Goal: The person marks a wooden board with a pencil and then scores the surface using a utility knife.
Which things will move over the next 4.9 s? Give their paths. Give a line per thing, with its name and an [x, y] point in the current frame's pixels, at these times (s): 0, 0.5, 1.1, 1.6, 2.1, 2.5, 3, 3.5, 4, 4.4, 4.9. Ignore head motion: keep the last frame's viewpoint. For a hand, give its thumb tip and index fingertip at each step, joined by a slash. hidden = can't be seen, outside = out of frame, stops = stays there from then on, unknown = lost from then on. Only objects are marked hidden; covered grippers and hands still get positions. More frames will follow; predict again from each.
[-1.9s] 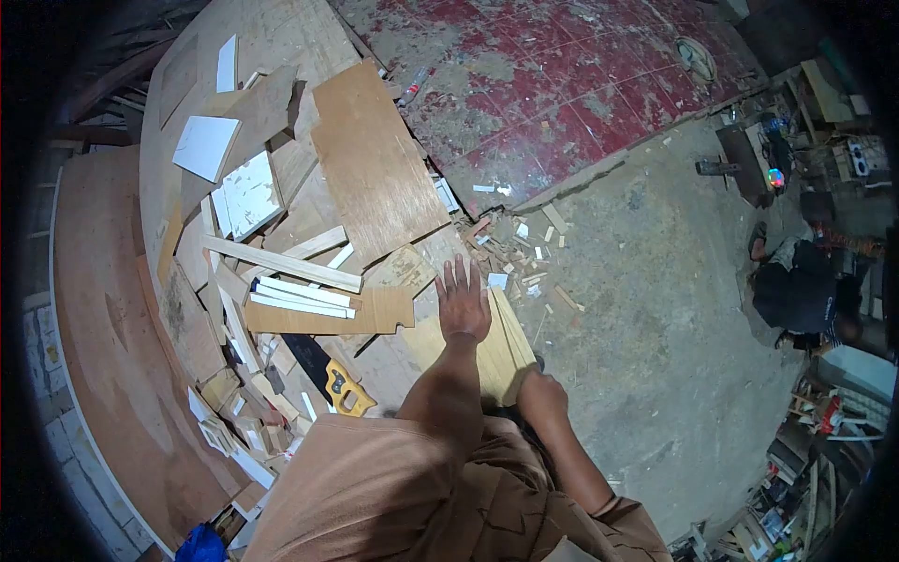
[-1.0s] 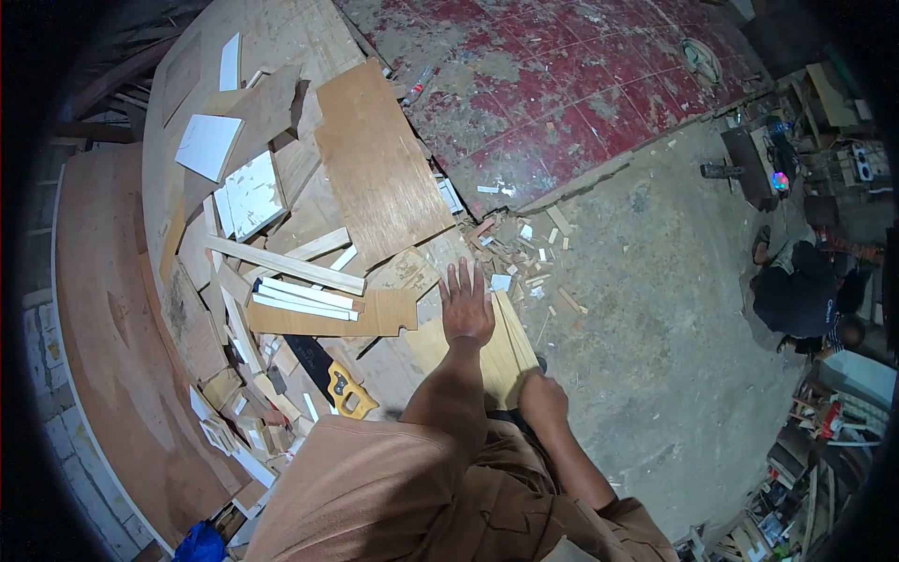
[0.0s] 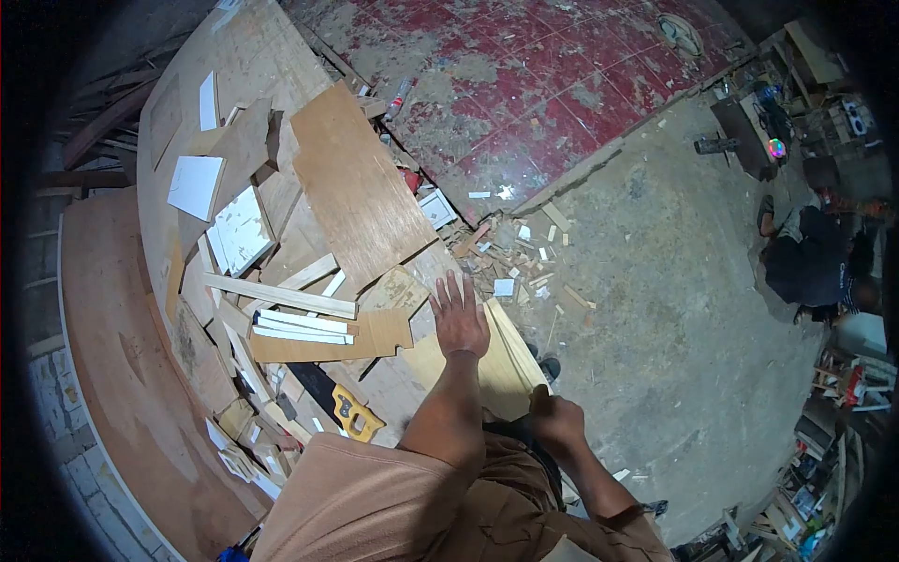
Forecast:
utility knife: [538, 389] [501, 318] [510, 372] [499, 320] [520, 375] [520, 364] [495, 314] [521, 367] [524, 386] [499, 321] [505, 351]
right hand: [534, 400]/[540, 407] [500, 329]/[502, 334] [505, 381]/[510, 382] [493, 333]/[501, 337] [519, 386]/[522, 387] [520, 375]/[522, 373] [491, 326]/[498, 328] [521, 376]/[525, 374] [525, 397]/[529, 395] [499, 333]/[503, 333] [505, 367]/[509, 366]

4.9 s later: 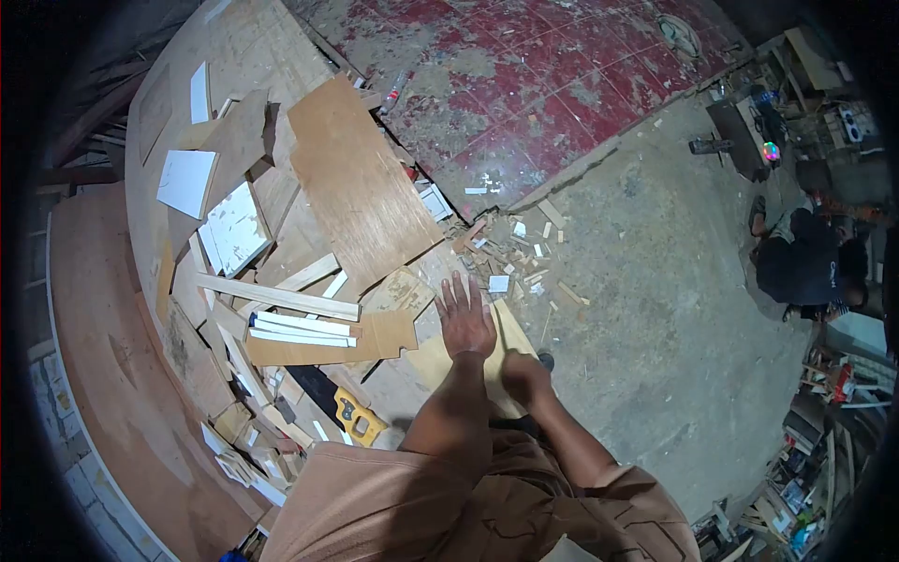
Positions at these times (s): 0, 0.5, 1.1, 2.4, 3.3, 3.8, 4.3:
utility knife: [510, 351] [545, 393] [531, 382] [514, 332] [515, 352] [510, 331] [504, 317]
left hand: [485, 308]/[470, 277] [484, 308]/[470, 278] [485, 308]/[469, 277] [485, 308]/[469, 278] [490, 393]/[444, 379] [496, 438]/[467, 406] [492, 438]/[474, 387]
right hand: [510, 368]/[514, 366] [542, 405]/[544, 405] [526, 397]/[531, 395] [512, 349]/[520, 344] [507, 382]/[520, 355] [506, 363]/[516, 331] [503, 348]/[510, 320]

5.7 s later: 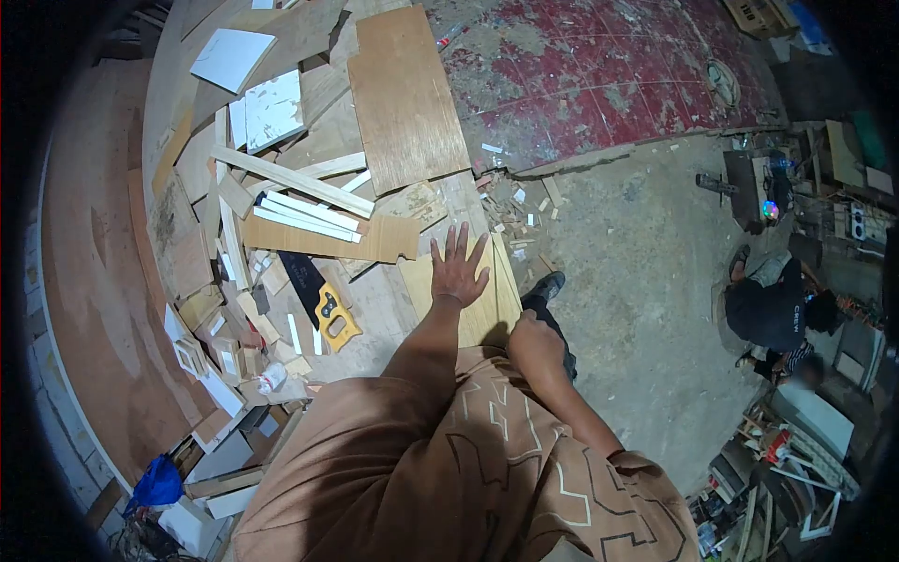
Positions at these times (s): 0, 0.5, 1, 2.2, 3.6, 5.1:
utility knife: [524, 313] [494, 250] [521, 304] [500, 258] [500, 259] [515, 296]
right hand: [523, 328]/[528, 327] [492, 263]/[497, 263] [519, 315]/[525, 314] [495, 270]/[502, 270] [497, 274]/[503, 270] [515, 309]/[519, 307]

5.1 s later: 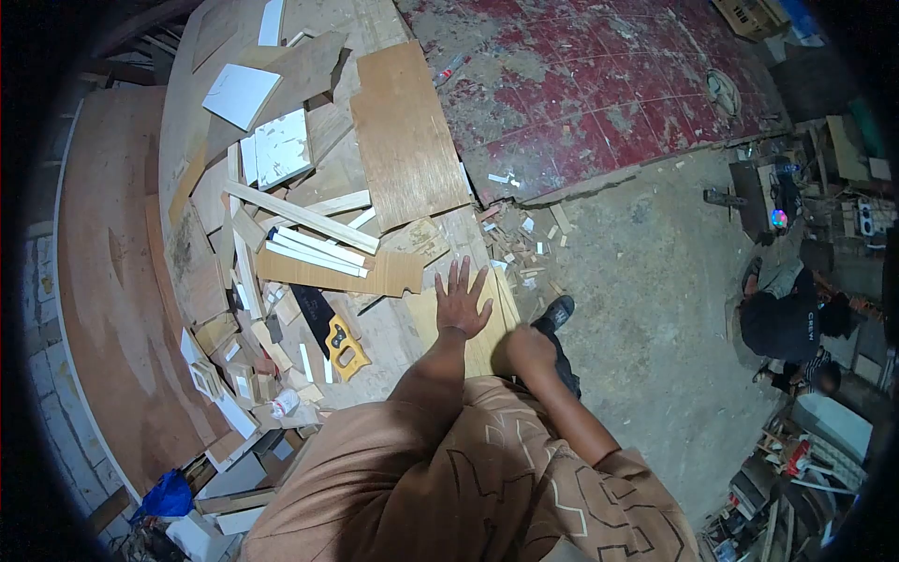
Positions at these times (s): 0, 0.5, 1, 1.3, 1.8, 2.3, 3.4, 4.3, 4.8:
utility knife: [517, 327] [503, 297] [516, 312] [501, 281] [509, 306] [527, 339] [505, 297] [526, 343] [498, 278]
right hand: [516, 340]/[521, 338] [501, 309]/[508, 307] [516, 325]/[520, 324] [493, 292]/[501, 293] [508, 315]/[512, 319] [525, 349]/[530, 351] [501, 312]/[507, 307] [522, 356]/[526, 355] [491, 289]/[495, 289]

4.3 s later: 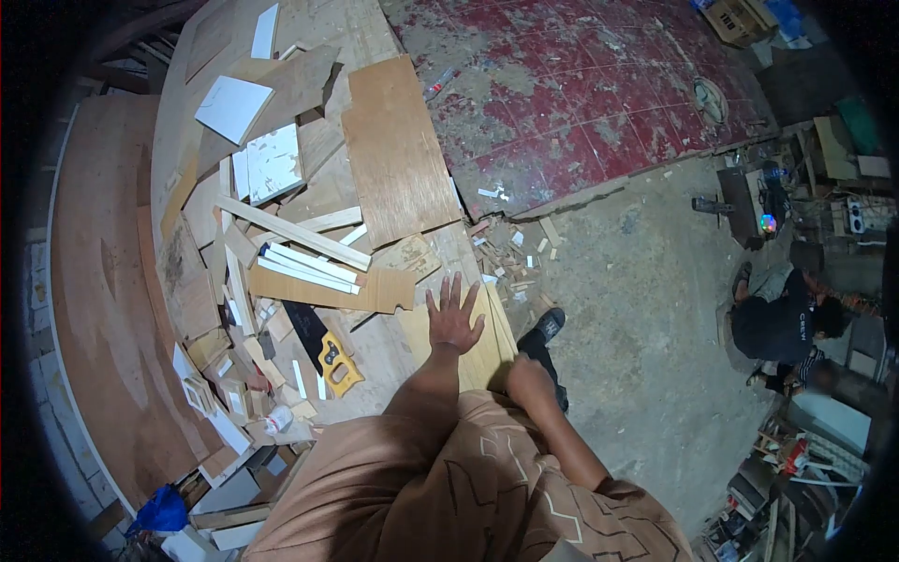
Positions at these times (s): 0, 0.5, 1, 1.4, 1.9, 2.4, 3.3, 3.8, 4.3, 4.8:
utility knife: [518, 357] [490, 293] [517, 360] [492, 305] [495, 310] [513, 360] [491, 298] [503, 321] [519, 356] [498, 307]
right hand: [515, 370]/[519, 369] [482, 304]/[487, 304] [514, 373]/[519, 372] [489, 317]/[495, 316] [493, 322]/[497, 320] [512, 375]/[517, 374] [484, 312]/[491, 311] [499, 334]/[501, 335] [517, 369]/[521, 369] [493, 319]/[501, 316]

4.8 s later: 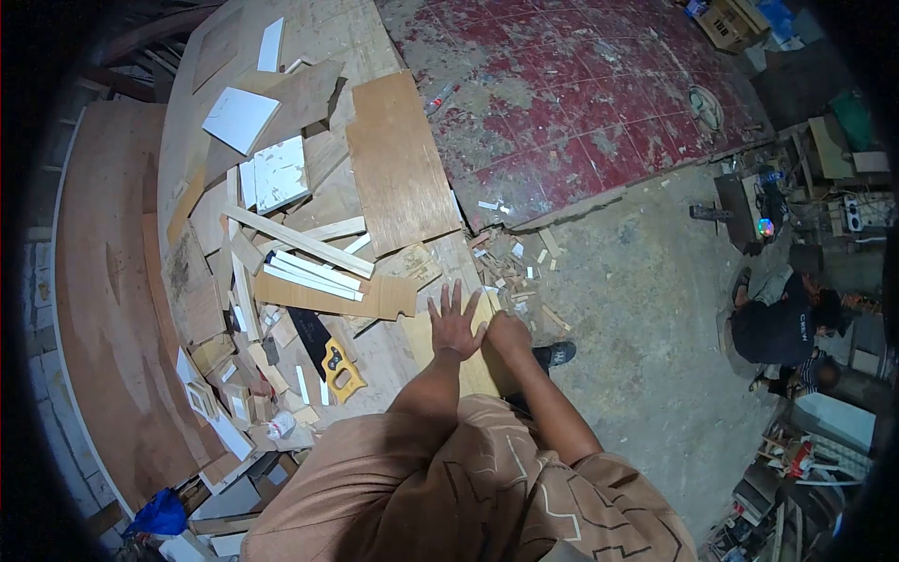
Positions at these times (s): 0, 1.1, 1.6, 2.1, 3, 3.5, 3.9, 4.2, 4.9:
utility knife: [497, 313] [491, 308] [505, 328] [507, 331] [488, 303] [496, 322] [510, 348] [492, 309] [491, 309]
right hand: [493, 325]/[500, 322] [487, 323]/[491, 322] [506, 343]/[509, 345] [502, 344]/[507, 344] [486, 315]/[489, 316] [494, 339]/[499, 337] [508, 361]/[515, 357] [487, 329]/[493, 326] [487, 326]/[491, 329]

